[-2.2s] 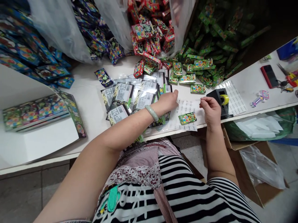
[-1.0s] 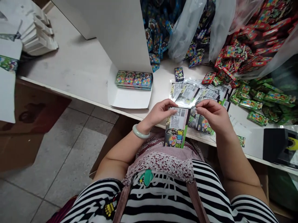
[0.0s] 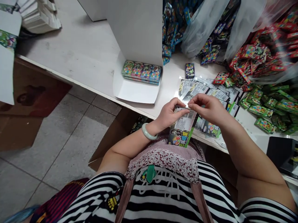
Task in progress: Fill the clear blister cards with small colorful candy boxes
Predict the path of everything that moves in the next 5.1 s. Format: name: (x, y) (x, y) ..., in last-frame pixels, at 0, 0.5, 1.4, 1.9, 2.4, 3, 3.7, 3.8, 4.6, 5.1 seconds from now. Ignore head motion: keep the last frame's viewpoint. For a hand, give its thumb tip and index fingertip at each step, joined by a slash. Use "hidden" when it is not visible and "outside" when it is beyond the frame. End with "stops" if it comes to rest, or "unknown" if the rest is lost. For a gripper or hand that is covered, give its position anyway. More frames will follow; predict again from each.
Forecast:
clear blister card with black and green print: (182, 127) (181, 129) (176, 102) (184, 107) (184, 104) (188, 106) (188, 106) (183, 103) (182, 99) (183, 103)
green candy box: (261, 111) (261, 111) (262, 110) (233, 102) (216, 105) (215, 112) hidden hidden hidden hidden
red candy box: hidden hidden hidden hidden hidden hidden hidden hidden (235, 81) (218, 103)
left hand: (189, 111)/(183, 108) (191, 112)/(182, 109) (170, 101)/(165, 91) (181, 117)/(191, 97) (182, 114)/(192, 93) (185, 118)/(195, 95) (187, 118)/(194, 95) (184, 114)/(191, 93) (184, 111)/(187, 87) (185, 115)/(187, 92)
right hand: (185, 105)/(188, 107) (183, 110)/(185, 109) (269, 109)/(272, 110) (236, 109)/(239, 107) (210, 114)/(218, 96) (209, 122)/(212, 101) (226, 115)/(224, 106) (236, 113)/(233, 108) (239, 82)/(237, 84) (220, 106)/(225, 101)

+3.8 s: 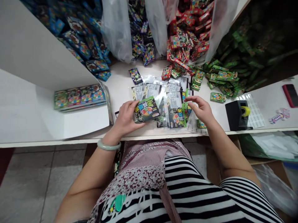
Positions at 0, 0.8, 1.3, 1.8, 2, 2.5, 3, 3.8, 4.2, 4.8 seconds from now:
clear blister card with black and green print: (143, 111) (139, 107) (143, 110) (145, 110) (147, 111) (149, 113) (146, 110) (137, 112) (141, 110) (145, 111)
red candy box: hidden (178, 72) (174, 97) (170, 99) (166, 103) (168, 109) hidden hidden hidden hidden
purple candy box: (136, 76) (136, 76) (136, 76) (136, 76) (136, 76) (136, 76) (136, 76) (140, 72) (174, 97) (171, 96)
left hand: (148, 122)/(142, 100) (146, 119)/(135, 96) (148, 122)/(139, 99) (149, 122)/(141, 99) (150, 122)/(143, 99) (151, 125)/(146, 101) (151, 123)/(141, 98) (145, 126)/(130, 99) (147, 124)/(135, 98) (150, 124)/(142, 100)
right hand: (188, 102)/(185, 97) (180, 72)/(181, 73) (176, 100)/(179, 92) (171, 108)/(166, 93) (170, 113)/(162, 96) (170, 117)/(161, 104) (160, 104)/(154, 98) (144, 73)/(145, 69) (168, 94)/(166, 88) (172, 106)/(168, 97)

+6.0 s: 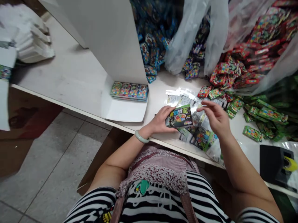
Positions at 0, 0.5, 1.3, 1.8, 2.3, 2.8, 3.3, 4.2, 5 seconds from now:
clear blister card with black and green print: (177, 118) (154, 109) (149, 104) (153, 101) (163, 106) (164, 109) (162, 110) (167, 117) (176, 129)
purple candy box: (176, 112) (156, 101) (149, 100) (152, 99) (165, 106) (165, 106) (162, 107) hidden hidden
blue candy box: hidden hidden hidden (170, 88) (199, 121) (198, 123) (196, 124) (193, 127) (200, 137)
left hand: (178, 132)/(178, 107) (151, 119)/(158, 97) (150, 116)/(149, 94) (156, 114)/(152, 95) (168, 119)/(161, 97) (165, 123)/(164, 101) (164, 124)/(162, 102) (168, 133)/(166, 108) (171, 141)/(179, 118)
right hand: (203, 110)/(199, 102) (149, 34)/(154, 30) (159, 68)/(158, 65) (170, 92)/(172, 83) (207, 124)/(205, 120) (202, 124)/(204, 116) (208, 119)/(207, 117) (193, 137)/(191, 125) (207, 150)/(202, 143)

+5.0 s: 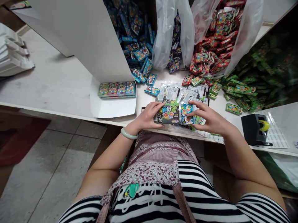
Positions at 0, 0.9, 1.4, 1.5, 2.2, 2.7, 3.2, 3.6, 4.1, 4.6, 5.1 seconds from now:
clear blister card with black and green print: (166, 114) (168, 112) (168, 115) (169, 115) (168, 113) (167, 126) (165, 126) (163, 127) (162, 128) (163, 127) (164, 130)
blue candy box: (187, 114) (191, 108) (186, 115) (187, 114) hidden hidden hidden (166, 114) (165, 116) hidden hidden
left hand: (164, 126)/(166, 103) (166, 129)/(168, 104) (166, 130)/(168, 104) (167, 131)/(168, 105) (174, 122)/(167, 102) (163, 121)/(163, 106) (162, 111)/(162, 106) (164, 111)/(161, 111) (160, 115)/(162, 116) (161, 106)/(161, 109) (163, 119)/(163, 111)
right hand: (194, 124)/(188, 119) (194, 118)/(190, 110) (191, 125)/(187, 117) (190, 124)/(186, 116) (182, 110)/(182, 104) (177, 117)/(180, 109) (174, 113)/(175, 110) (167, 111)/(172, 112) (171, 118)/(171, 117) (172, 112)/(172, 110) (175, 118)/(175, 115)

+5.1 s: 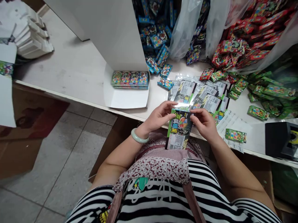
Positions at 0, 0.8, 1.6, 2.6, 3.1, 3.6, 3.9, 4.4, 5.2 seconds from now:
clear blister card with black and green print: (179, 129) (183, 129) (188, 131) (150, 96) (128, 78) (129, 76) stops
left hand: (177, 116)/(179, 107) (178, 110)/(177, 107) (186, 112)/(183, 111) (144, 100)/(139, 88) (141, 86)/(142, 77) (181, 112)/(181, 99) (180, 114)/(179, 95) (175, 97)/(179, 91) (177, 109)/(177, 104)
right hand: (191, 116)/(190, 113) (245, 122)/(244, 121) (192, 109)/(194, 110) (193, 103)/(192, 101) (191, 97)/(190, 97) (182, 100)/(185, 85) (181, 94)/(184, 85) (187, 95)/(190, 97) (189, 101)/(191, 103)

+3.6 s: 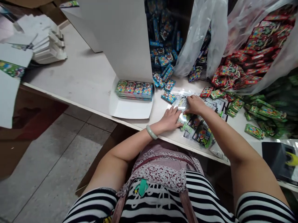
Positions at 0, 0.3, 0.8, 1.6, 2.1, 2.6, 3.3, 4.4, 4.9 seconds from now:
clear blister card with black and green print: (183, 110) (182, 111) (182, 120) (183, 119) (180, 135) (180, 143) (179, 144) (188, 145) (182, 143)
left hand: (181, 125)/(182, 112) (180, 127)/(181, 108) (178, 112)/(182, 107) (179, 124)/(179, 118) (177, 120)/(176, 107) (175, 126)/(177, 125) (178, 130)/(177, 128) (183, 126)/(183, 122) (175, 123)/(173, 121)
right hand: (183, 113)/(186, 99) (182, 108)/(185, 100) (190, 112)/(191, 113) (191, 118)/(193, 119) (186, 136)/(185, 127) (190, 131)/(186, 128) (188, 133)/(190, 133) (196, 126)/(194, 125) (242, 135)/(239, 132)

